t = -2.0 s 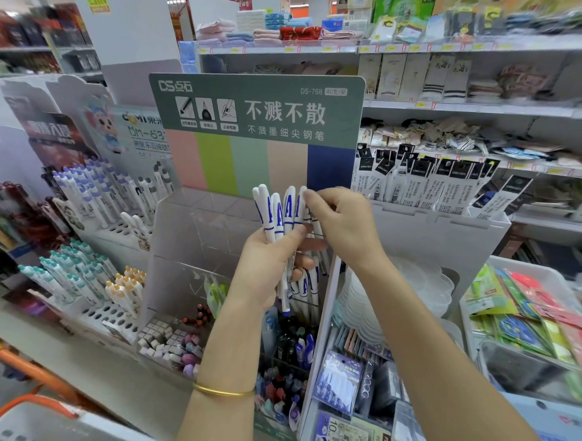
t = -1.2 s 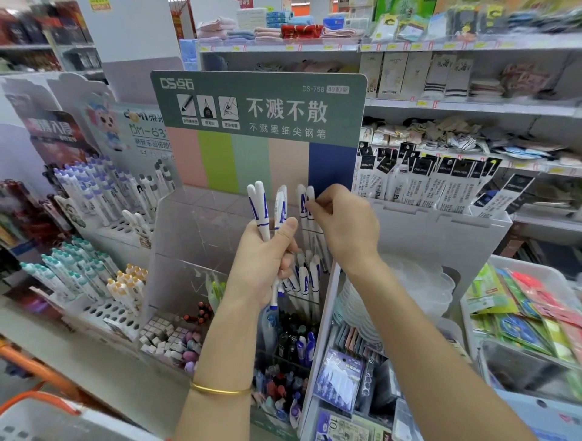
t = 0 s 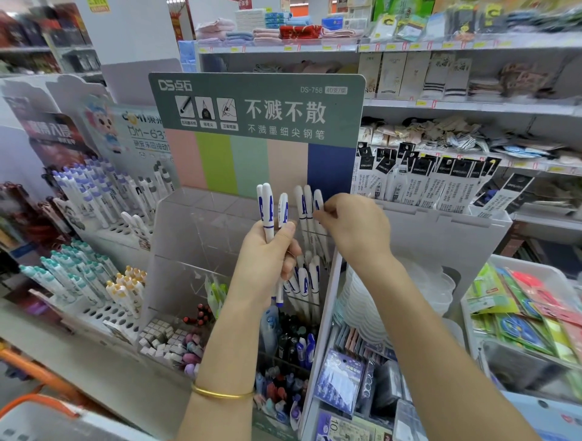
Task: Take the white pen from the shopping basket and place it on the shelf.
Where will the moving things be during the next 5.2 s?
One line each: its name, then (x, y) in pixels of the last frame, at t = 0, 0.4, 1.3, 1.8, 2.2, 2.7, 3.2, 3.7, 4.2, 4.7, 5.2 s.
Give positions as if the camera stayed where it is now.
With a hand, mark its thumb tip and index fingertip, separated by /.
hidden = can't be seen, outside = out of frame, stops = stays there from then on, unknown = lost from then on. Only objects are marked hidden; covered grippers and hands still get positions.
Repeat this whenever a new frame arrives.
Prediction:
small bunch of white pens: (274, 232) (276, 232) (279, 231) (295, 231) (272, 234) (286, 232) hidden hidden hidden hidden hidden
white pen with blue clip: hidden (285, 236) (326, 221) hidden hidden hidden hidden hidden hidden hidden hidden
white pen with blue clip: hidden hidden hidden (301, 229) (350, 183) (322, 221) hidden hidden hidden hidden hidden
white pen with blue clip: hidden hidden hidden hidden hidden hidden (326, 206) (327, 224) (320, 216) hidden hidden
left hand: (288, 222)/(293, 224) (291, 222)/(299, 222) (306, 234)/(295, 232) (298, 223)/(311, 227) (280, 218)/(294, 219) (288, 223)/(302, 217) (311, 231)/(315, 224) (299, 235)/(303, 222) (278, 259)/(280, 247) outside outside
right hand: (320, 205)/(328, 218) (331, 199)/(326, 197) (322, 191)/(328, 192) (323, 191)/(320, 205) (374, 156)/(367, 168) (307, 210)/(327, 216) (339, 178)/(334, 188) (318, 202)/(331, 211) (290, 239)/(300, 243) outside outside

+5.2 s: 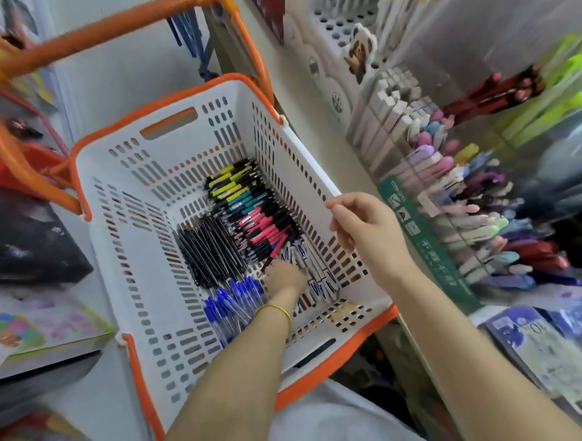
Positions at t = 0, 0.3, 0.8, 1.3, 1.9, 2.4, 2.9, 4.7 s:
large bunch of white pens: (309, 271) (309, 271) (303, 263) (299, 263) (295, 179) (548, 96) outside (534, 134)
left hand: (305, 268)/(279, 269) (318, 255)/(283, 265) (311, 266)/(283, 262) (302, 272)/(286, 263) (330, 165)/(309, 141) outside outside outside
right hand: (338, 208)/(328, 207) (347, 204)/(336, 202) (350, 205)/(340, 204) (352, 205)/(339, 206) (362, 187)/(350, 186) outside outside outside

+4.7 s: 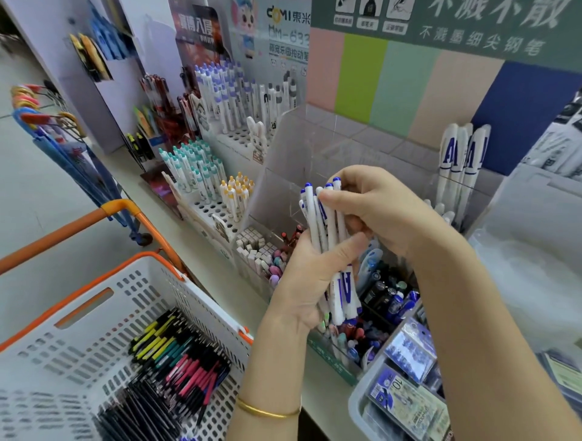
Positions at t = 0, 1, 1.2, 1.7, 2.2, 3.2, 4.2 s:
large bunch of white pens: (331, 250) (309, 251) (305, 248) (320, 251) (327, 254) (305, 246) (294, 240)
left hand: (371, 239)/(360, 229) (325, 223)/(338, 219) (319, 228)/(336, 218) (345, 232)/(332, 228) (352, 240)/(342, 226) (314, 217)/(326, 219) (285, 205)/(310, 207)
right hand: (317, 193)/(325, 200) (364, 224)/(367, 220) (348, 244)/(350, 241) (325, 195)/(316, 184) (281, 204)/(289, 194) (332, 163)/(325, 158) (335, 224)/(337, 224)

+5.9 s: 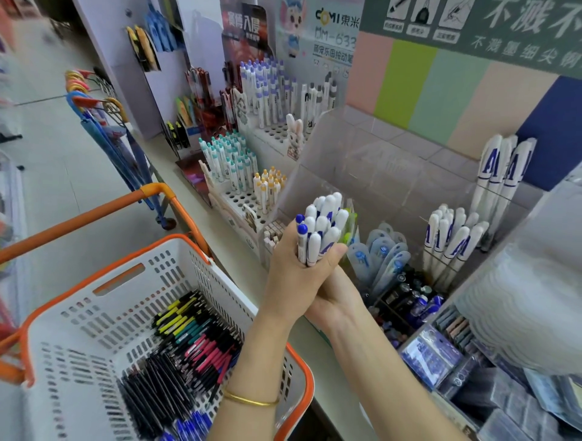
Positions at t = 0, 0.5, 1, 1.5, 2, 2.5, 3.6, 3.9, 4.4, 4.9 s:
large bunch of white pens: (320, 232) (287, 225) (302, 241) (311, 255) (294, 253) (279, 236) (312, 224) (318, 224) (329, 232) (302, 233)
left hand: (339, 248)/(327, 220) (309, 232)/(300, 220) (319, 251)/(319, 246) (334, 263)/(328, 260) (312, 230)/(316, 235) (297, 216)/(300, 215) (316, 230)/(299, 225) (330, 230)/(315, 226) (335, 253)/(327, 234) (322, 218)/(320, 207)

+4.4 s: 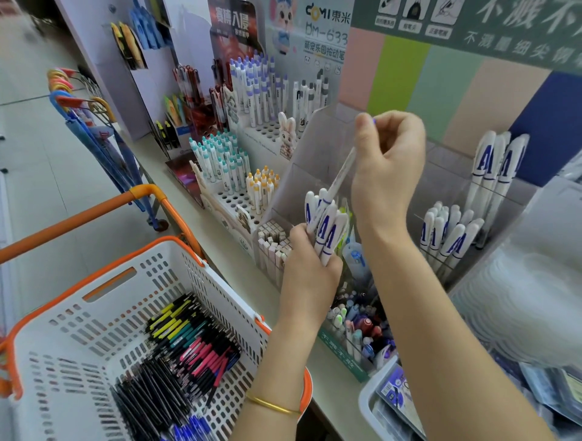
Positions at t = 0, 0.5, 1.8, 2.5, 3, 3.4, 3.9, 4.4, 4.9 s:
large bunch of white pens: (325, 232) (297, 234) (368, 205) (432, 206) (450, 187) (470, 195) (449, 188) (464, 191) (453, 193)
white pen with blue clip: hidden hidden hidden (536, 196) (526, 178) (531, 178) (531, 178) hidden hidden
white pen with blue clip: hidden hidden hidden hidden hidden hidden outside (523, 183) hidden
white pen with blue clip: hidden hidden hidden hidden hidden hidden hidden (479, 193) (576, 160)
left hand: (331, 253)/(322, 234) (317, 218)/(314, 207) (395, 229)/(394, 225) (462, 210)/(464, 205) (476, 189)/(475, 180) (500, 200)/(503, 190) (479, 186)/(477, 180) (500, 191)/(501, 187) (485, 188)/(489, 186)
right hand: (364, 116)/(373, 126) (363, 227)/(364, 220) (378, 220)/(356, 209) (579, 150)/(557, 167) (527, 155)/(545, 153) (549, 155)/(537, 161) outside (545, 158)/(545, 166) outside

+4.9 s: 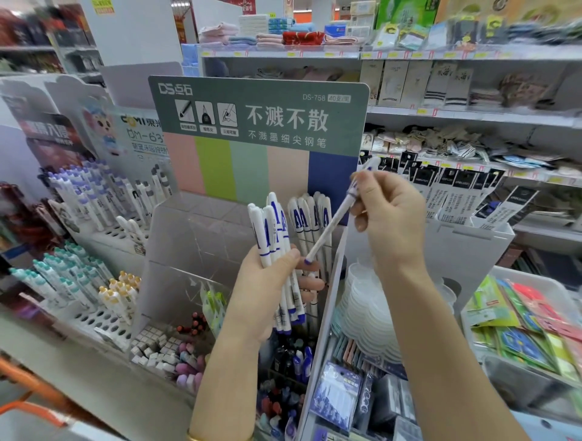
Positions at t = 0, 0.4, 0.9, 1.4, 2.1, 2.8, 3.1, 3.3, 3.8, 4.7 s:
large bunch of white pens: (277, 259) (280, 256) (290, 259) (288, 264) (285, 263) (279, 268) (288, 270) (289, 269) (276, 272) (284, 275)
white pen with blue clip: (339, 214) (334, 229) (336, 229) hidden hidden hidden hidden hidden hidden hidden
white pen with blue clip: hidden hidden hidden hidden (295, 256) (352, 207) (328, 234) (328, 233) hidden hidden
white pen with blue clip: hidden hidden hidden hidden hidden hidden hidden (299, 266) (362, 197) hidden
left hand: (297, 249)/(300, 246) (297, 246)/(300, 243) (312, 250)/(315, 242) (308, 254)/(309, 252) (307, 251)/(308, 247) (296, 253)/(299, 250) (305, 251)/(310, 251) (308, 253)/(313, 253) (299, 252)/(301, 255) (306, 250)/(320, 258)
right hand: (359, 174)/(350, 186) (325, 210)/(337, 221) (329, 204)/(330, 222) (355, 191)/(348, 196) (333, 216)/(338, 222) (353, 188)/(351, 191) (323, 222)/(336, 227) (330, 213)/(340, 222) (384, 172)/(371, 184) (353, 189)/(345, 204)

